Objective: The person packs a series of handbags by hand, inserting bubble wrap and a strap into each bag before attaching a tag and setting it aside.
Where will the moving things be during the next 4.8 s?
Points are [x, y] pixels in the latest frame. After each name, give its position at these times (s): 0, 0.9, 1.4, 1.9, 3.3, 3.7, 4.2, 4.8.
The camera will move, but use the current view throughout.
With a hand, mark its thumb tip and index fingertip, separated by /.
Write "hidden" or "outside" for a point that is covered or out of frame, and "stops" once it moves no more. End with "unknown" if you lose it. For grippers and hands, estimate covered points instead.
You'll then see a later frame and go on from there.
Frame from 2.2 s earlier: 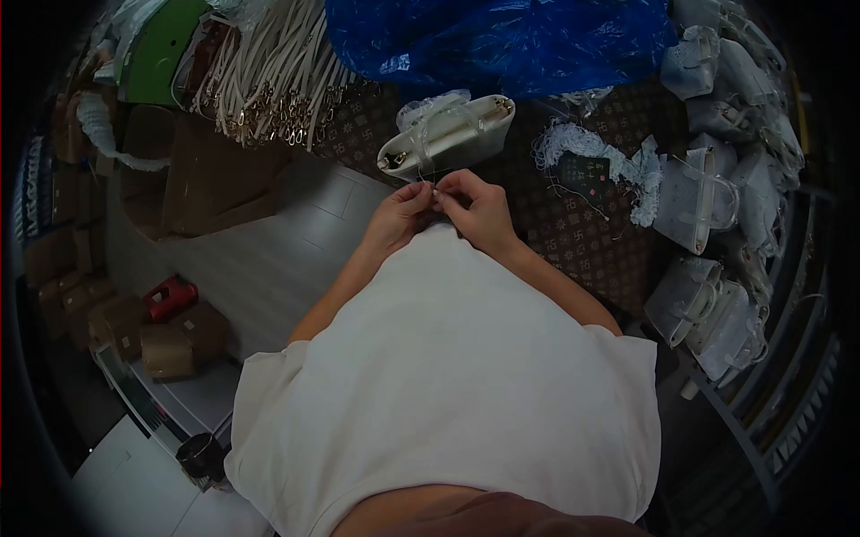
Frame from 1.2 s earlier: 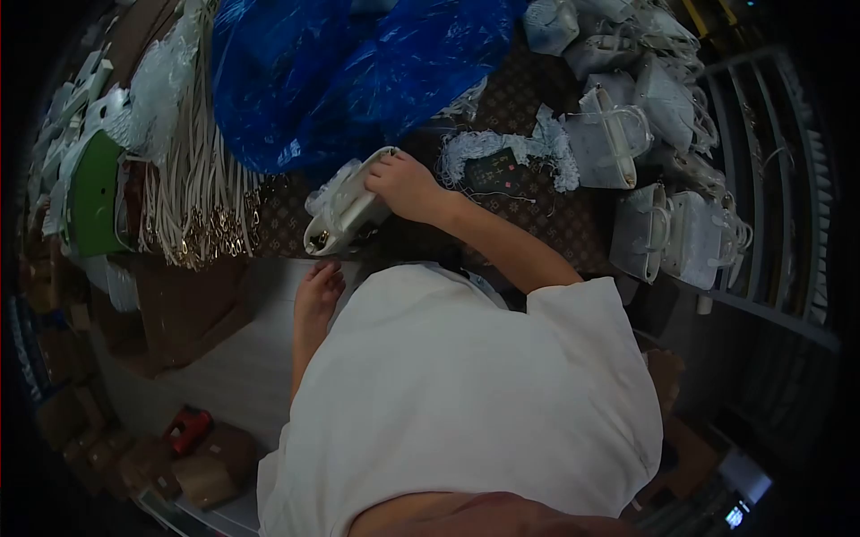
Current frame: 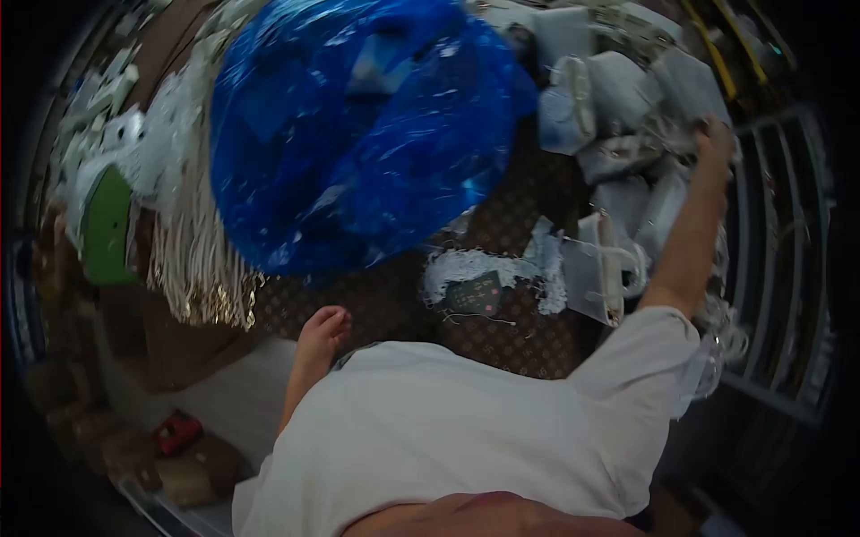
white handbag: [378, 64] [382, 62] [297, 121] [328, 339] [341, 349] [351, 332] [365, 314] [358, 327]
large blue plastic bag: [363, 134] [361, 150] [363, 199] [363, 199] [363, 199] [360, 166] [324, 150] [299, 172]
coiled strap in clear packet: [465, 199] [465, 199] [465, 199] [465, 199] [465, 199] [465, 199] [465, 199] [493, 203]
left hand: [338, 314]/[340, 311] [398, 91]/[415, 76] [252, 147]/[245, 92] [311, 340]/[314, 311] [354, 361]/[344, 311] [356, 351]/[346, 306] stops
right hand: [707, 112]/[705, 113] [439, 208]/[444, 179] [418, 192]/[419, 175] [371, 357]/[362, 332] [378, 337]/[376, 331] [464, 177]/[492, 166] [342, 192]/[341, 180] [489, 184]/[498, 192]

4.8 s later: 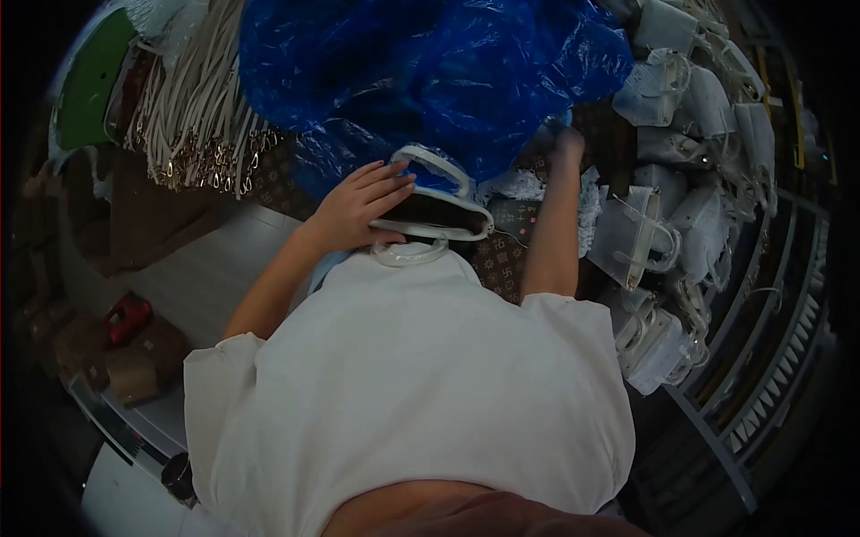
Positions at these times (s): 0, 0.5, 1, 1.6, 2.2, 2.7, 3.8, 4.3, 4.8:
white handbag: [433, 215] [416, 214] [421, 224] [389, 199] [412, 201] [358, 191] [322, 214] [364, 232] [364, 232]
coiled strap in clear packet: [548, 134] [420, 212] hidden hidden hidden hidden hidden hidden hidden
clear bubble wrap piece: hidden hidden hidden hidden [150, 44] [175, 24] [259, 113] [260, 109] [239, 105]
left hand: [398, 237]/[414, 185] [391, 243]/[380, 161] [391, 251]/[406, 181] [353, 225]/[377, 163] [365, 200]/[402, 157] [201, 50]/[199, 46] [216, 107]/[208, 100] [230, 90]/[224, 85] [188, 125]/[186, 96]
right hand: [557, 116]/[558, 126] [481, 224]/[475, 213] [402, 220]/[381, 204] [392, 197]/[366, 186] [377, 199]/[383, 193] [346, 190]/[339, 177] [293, 208]/[281, 171] [286, 270]/[286, 236] [285, 244]/[299, 195]

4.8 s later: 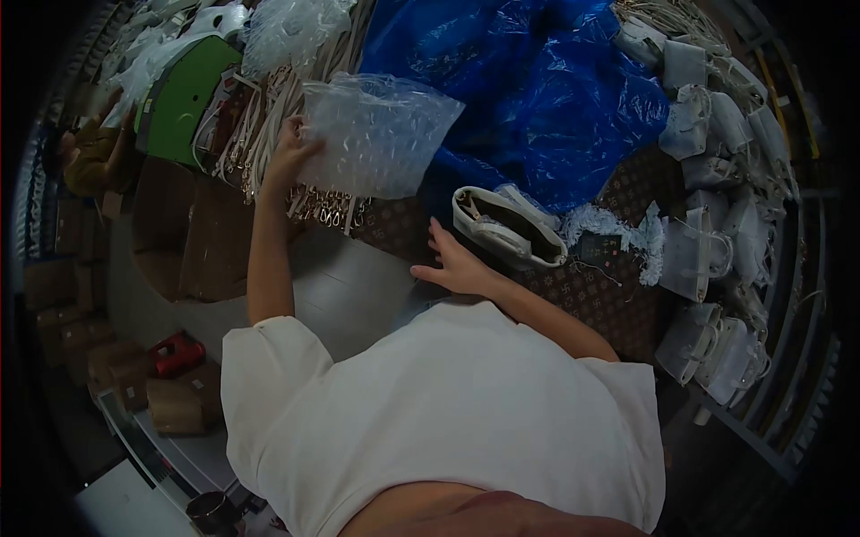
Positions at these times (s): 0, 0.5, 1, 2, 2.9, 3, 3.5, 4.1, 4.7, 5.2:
white handbag: [508, 228] [508, 228] [508, 228] [517, 233] [514, 238] [508, 240] [515, 262] [498, 250] [505, 221] [501, 185]
clear bubble wrap piece: [376, 136] [368, 179] [585, 185] hidden hidden hidden hidden hidden hidden hidden
thin white tag string: hidden hidden hidden hidden hidden hidden hidden hidden [584, 269] [595, 291]
left hand: [323, 144]/[317, 120] [311, 209]/[298, 183] [529, 264]/[528, 177] [486, 238]/[511, 199] [477, 232]/[479, 228] [478, 233]/[482, 228] [477, 264]/[485, 256] [463, 297]/[460, 289] [472, 275]/[496, 266] [535, 262]/[545, 249]
right hand: [416, 265]/[429, 223] [415, 218]/[431, 178] [525, 218]/[538, 164] [517, 241]/[514, 228] [492, 241]/[489, 234] [495, 251]/[490, 243] [485, 269]/[483, 262] [537, 228]/[544, 225] [596, 265]/[598, 261] [606, 310]/[610, 308]

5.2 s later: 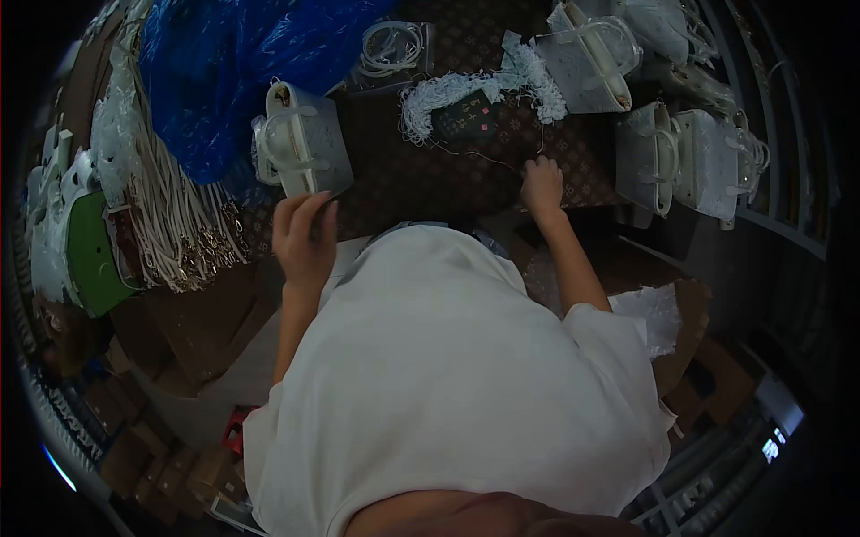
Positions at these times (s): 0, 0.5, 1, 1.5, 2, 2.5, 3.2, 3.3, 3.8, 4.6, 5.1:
dark hang tag: [465, 118] [471, 104] [456, 117] [377, 161] [341, 193] [328, 192] [336, 164] [337, 160] [343, 146] [336, 209] [333, 217]
thin white tag string: [494, 161] [493, 157] [488, 127] [392, 152] [340, 195] [327, 188] hidden hidden hidden [304, 185] [300, 188]
left hand: [337, 202]/[330, 186] [475, 109]/[469, 90] [457, 116]/[454, 109] [383, 166]/[383, 146] [333, 199]/[330, 184] [318, 193]/[312, 179] [294, 172]/[293, 167] [293, 171]/[292, 166] [325, 208]/[328, 206] [307, 204]/[312, 198] [306, 199]/[313, 198]
right hand: [520, 174]/[523, 169] [497, 157]/[498, 154] [494, 123]/[496, 126] [399, 154]/[401, 151] [347, 195]/[357, 186] [338, 193]/[334, 186] [299, 155]/[298, 154] [301, 157]/[298, 157] [335, 162]/[338, 157] [330, 194]/[330, 195] [319, 203]/[323, 198]

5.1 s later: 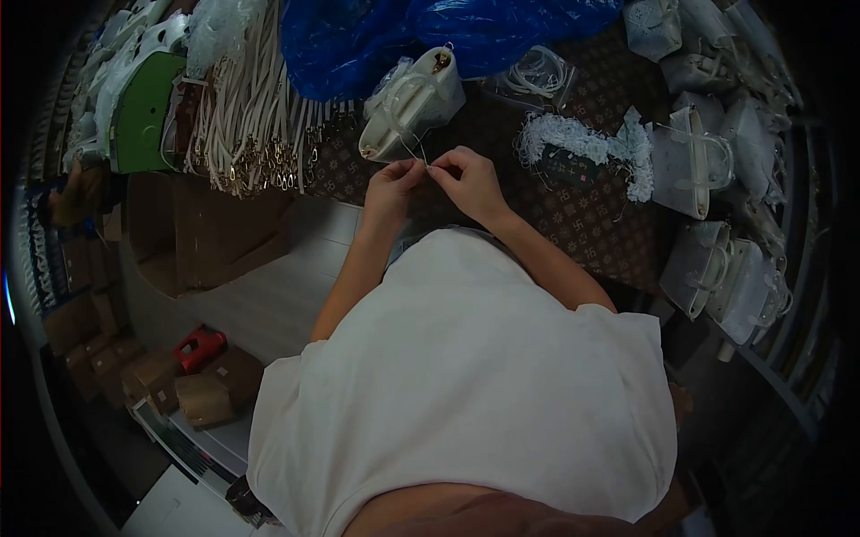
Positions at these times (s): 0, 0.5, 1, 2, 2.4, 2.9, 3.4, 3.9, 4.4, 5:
white handbag: [413, 106] [413, 106] [412, 108] outside outside outside stops
white handbag: hidden hidden hidden hidden hidden hidden outside outside [481, 173] [482, 163]
large blue plastic bag: [433, 34] [433, 34] [433, 34] [433, 34] [433, 34] [441, 15] [443, 21] [450, 56] stops
dark hang tag: [427, 191] [425, 168] [422, 147] outside outside outside stops
left hand: [417, 162]/[423, 163] [417, 166]/[421, 165] [393, 183]/[398, 177] [403, 162]/[397, 160] [403, 171]/[397, 180] [358, 23]/outside outside outside [444, 138]/[454, 135] [444, 166]/[443, 147]
right hand: [433, 171]/[438, 169] [430, 171]/[434, 171] [442, 92]/[437, 81] outside outside [546, 29]/[545, 25] [500, 6]/outside [654, 78]/[647, 71] [593, 152]/[604, 159] [630, 169]/[637, 169]

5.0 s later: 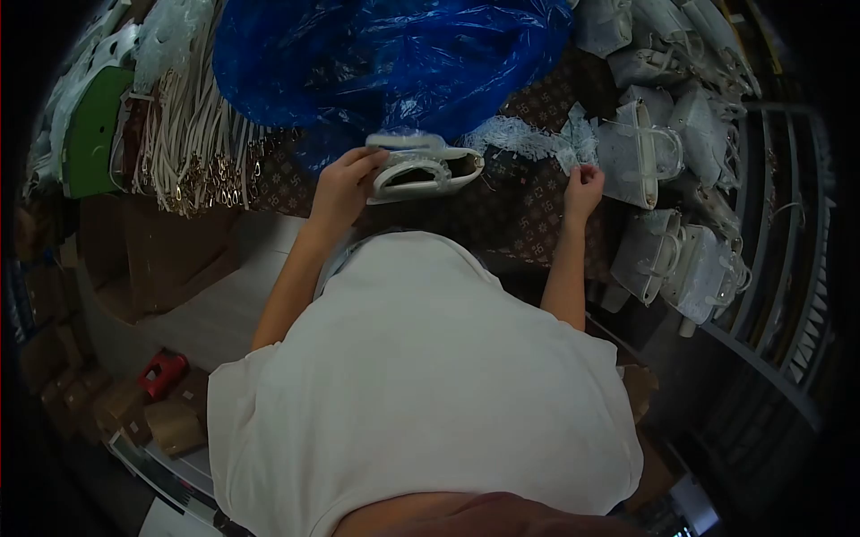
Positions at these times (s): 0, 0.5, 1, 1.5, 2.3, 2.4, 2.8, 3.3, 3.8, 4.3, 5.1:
white handbag: [422, 170] [409, 174] [424, 173] [433, 164] [418, 166] [414, 174] [416, 181] [419, 182] [416, 179] [328, 169] [269, 125]
large blue plastic bag: [387, 67] [387, 67] [358, 26] [352, 51] [347, 70] stops
coiled strap in clear packet: [486, 75] [486, 75] [486, 75] [486, 75] [428, 163] [428, 184] hidden hidden hidden hidden hidden
clear bubble wrap piece: hidden hidden hidden hidden hidden hidden hidden hidden hidden [126, 57] [119, 37]
left hand: [384, 177]/[382, 157] [396, 207]/[392, 134] [390, 202]/[398, 141] [396, 189]/[404, 153] [402, 199]/[394, 119] [405, 200]/[398, 121] [408, 204]/[413, 130] [408, 203]/[411, 129] [403, 200]/[416, 129] [225, 103]/[229, 98] [176, 61]/[180, 62]
right hand: [575, 165]/[582, 164] [461, 156]/[460, 148] [384, 32]/[426, 13] [498, 32]/[505, 29] [476, 170]/[464, 159] [453, 185]/[445, 176] [438, 186]/[424, 172] [424, 189]/[428, 178] [412, 190]/[405, 182] [367, 181]/[365, 176] [301, 74]/[293, 50]

